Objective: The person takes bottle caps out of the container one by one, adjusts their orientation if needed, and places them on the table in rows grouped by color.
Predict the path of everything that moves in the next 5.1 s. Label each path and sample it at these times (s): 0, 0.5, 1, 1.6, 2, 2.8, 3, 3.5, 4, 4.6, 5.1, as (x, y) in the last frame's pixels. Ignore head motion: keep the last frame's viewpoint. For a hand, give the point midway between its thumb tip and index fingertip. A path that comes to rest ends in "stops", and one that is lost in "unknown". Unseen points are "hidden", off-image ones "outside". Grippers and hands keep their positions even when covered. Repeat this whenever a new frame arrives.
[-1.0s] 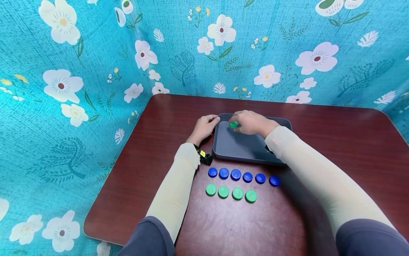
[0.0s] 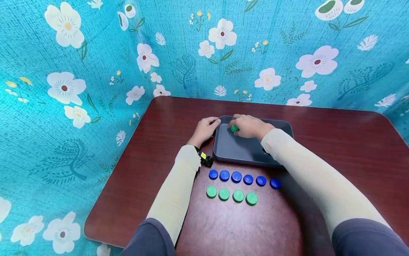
green bottle cap: (235, 129) (234, 129) (234, 130) (239, 129) (244, 132) (251, 134) (252, 135) (252, 140) (252, 143) (256, 146) (258, 154)
right hand: (235, 131) (235, 131) (235, 131) (240, 131) (244, 134) (251, 137) (251, 137) (251, 142) (252, 144) (256, 149) (258, 155)

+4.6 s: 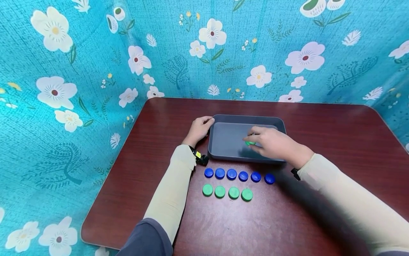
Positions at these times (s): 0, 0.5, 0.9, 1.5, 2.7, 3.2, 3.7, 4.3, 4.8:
green bottle cap: (249, 143) (252, 150) (255, 155) (258, 162) (260, 174) (261, 180) (261, 186) (261, 191) (261, 193)
right hand: (250, 145) (252, 151) (255, 158) (258, 164) (259, 178) (261, 183) (262, 188) (262, 192) (261, 194)

